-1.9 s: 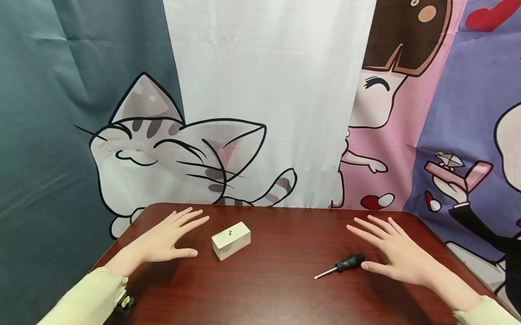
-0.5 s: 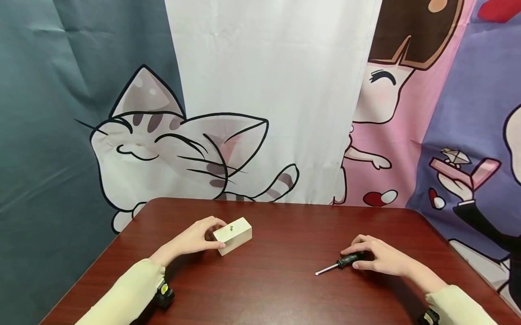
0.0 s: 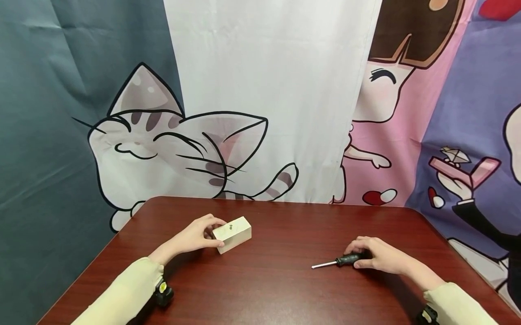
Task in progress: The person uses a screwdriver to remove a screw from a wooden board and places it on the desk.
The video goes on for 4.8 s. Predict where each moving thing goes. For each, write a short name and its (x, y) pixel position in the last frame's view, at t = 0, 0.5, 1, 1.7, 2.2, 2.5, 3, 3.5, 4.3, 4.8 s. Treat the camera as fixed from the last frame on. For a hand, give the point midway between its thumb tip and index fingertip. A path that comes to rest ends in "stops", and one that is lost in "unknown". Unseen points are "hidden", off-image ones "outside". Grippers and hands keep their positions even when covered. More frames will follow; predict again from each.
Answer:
pale wooden block: (232, 235) (237, 233) (244, 233) (254, 238) (267, 247) (273, 251) (279, 257) (283, 265) (284, 270) (284, 271)
black-handled screwdriver: (341, 261) (341, 252) (342, 245) (336, 234) (325, 229) (322, 226) (310, 222) (300, 228) (297, 234) (293, 233)
small metal screw: (230, 227) (236, 226) (242, 226) (253, 230) (266, 238) (272, 242) (278, 249) (282, 257) (283, 262) (283, 261)
left hand: (224, 236) (226, 234) (233, 234) (242, 237) (254, 246) (259, 250) (266, 255) (270, 263) (270, 268) (270, 268)
right hand: (349, 262) (350, 252) (350, 240) (343, 225) (332, 215) (328, 211) (320, 208) (309, 211) (301, 217) (294, 217)

